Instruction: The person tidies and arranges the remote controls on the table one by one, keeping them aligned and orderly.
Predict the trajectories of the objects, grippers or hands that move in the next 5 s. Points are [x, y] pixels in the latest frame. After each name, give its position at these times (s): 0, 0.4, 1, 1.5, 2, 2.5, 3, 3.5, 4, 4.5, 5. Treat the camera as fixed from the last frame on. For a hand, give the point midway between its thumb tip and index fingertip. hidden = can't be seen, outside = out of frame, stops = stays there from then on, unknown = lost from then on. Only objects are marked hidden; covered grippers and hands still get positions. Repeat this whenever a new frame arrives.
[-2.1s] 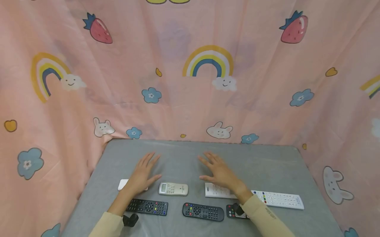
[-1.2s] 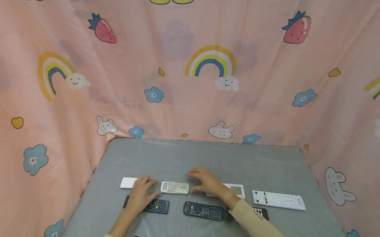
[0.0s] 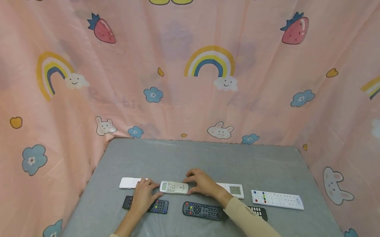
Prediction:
small beige remote with display: [174, 188] [174, 187] [171, 178] [169, 169] [167, 162] [165, 158] stops
left hand: [168, 189] [167, 186] [165, 175] [164, 162] [165, 151] [165, 147] stops
right hand: [190, 186] [190, 186] [186, 181] [183, 176] [178, 171] [175, 166] [173, 165] stops

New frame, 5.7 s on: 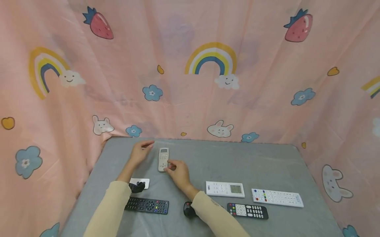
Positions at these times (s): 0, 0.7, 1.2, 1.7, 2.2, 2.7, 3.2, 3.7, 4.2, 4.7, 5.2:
slim white remote with three dark buttons: [137, 182] [137, 182] [133, 186] [136, 186] [135, 185] [137, 177] [150, 175] [163, 170] [171, 169] [175, 167] [176, 166]
left hand: [159, 143] [133, 162] [128, 175] [128, 181] [129, 182] [133, 176] [146, 172] [158, 169] [166, 169] [173, 168] [175, 170]
right hand: [171, 165] [160, 176] [155, 181] [153, 182] [153, 182] [157, 175] [171, 167] [183, 160] [189, 157] [191, 155] [189, 153]

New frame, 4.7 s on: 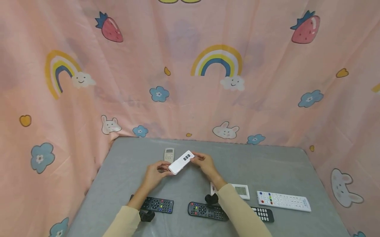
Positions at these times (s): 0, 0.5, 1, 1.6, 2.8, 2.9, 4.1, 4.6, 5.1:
left hand: [178, 168] [180, 170] [181, 173] [181, 174] [183, 174] [183, 174] [183, 170] [182, 169] [174, 173]

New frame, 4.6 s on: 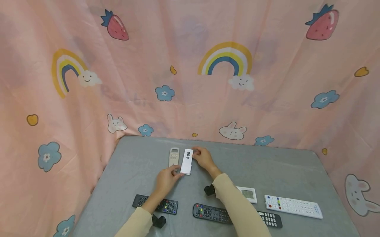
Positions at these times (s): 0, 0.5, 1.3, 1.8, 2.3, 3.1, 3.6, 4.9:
black rectangular TV remote: [157, 205] [157, 205] [157, 205] [156, 205] [156, 204] [164, 192] [175, 185] [195, 169]
left hand: [188, 170] [179, 174] [150, 188] [148, 198] [148, 200] [154, 191] [162, 189] [187, 181]
right hand: [198, 151] [195, 159] [180, 199] [179, 207] [180, 207] [189, 191] [200, 178] [217, 154]

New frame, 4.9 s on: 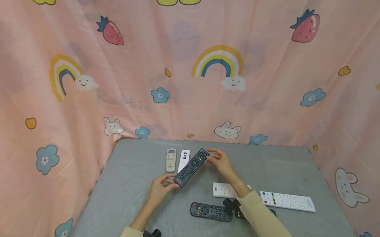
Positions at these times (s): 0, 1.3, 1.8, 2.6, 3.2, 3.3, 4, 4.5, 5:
black rectangular TV remote: [192, 168] [199, 160] [198, 160] [198, 162] stops
left hand: [184, 180] [197, 174] [196, 174] [197, 177] [198, 177] [198, 178] [197, 178] [197, 178] [198, 184]
right hand: [212, 153] [214, 144] [212, 144] [210, 146] [209, 147] [209, 147] [208, 148] [208, 148] [213, 152]

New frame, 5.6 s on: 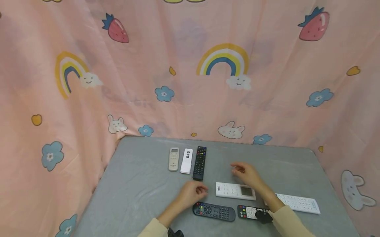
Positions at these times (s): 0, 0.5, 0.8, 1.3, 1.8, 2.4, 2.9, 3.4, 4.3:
white air conditioner remote with large display: [236, 191] [236, 191] [237, 192] [237, 192] [237, 192] [237, 191] [239, 187] [238, 185] [235, 182]
left hand: [213, 191] [219, 189] [221, 189] stops
right hand: [237, 167] [251, 179] [255, 186] [256, 191] [256, 192] [256, 191] [259, 185] [258, 181] [255, 172]

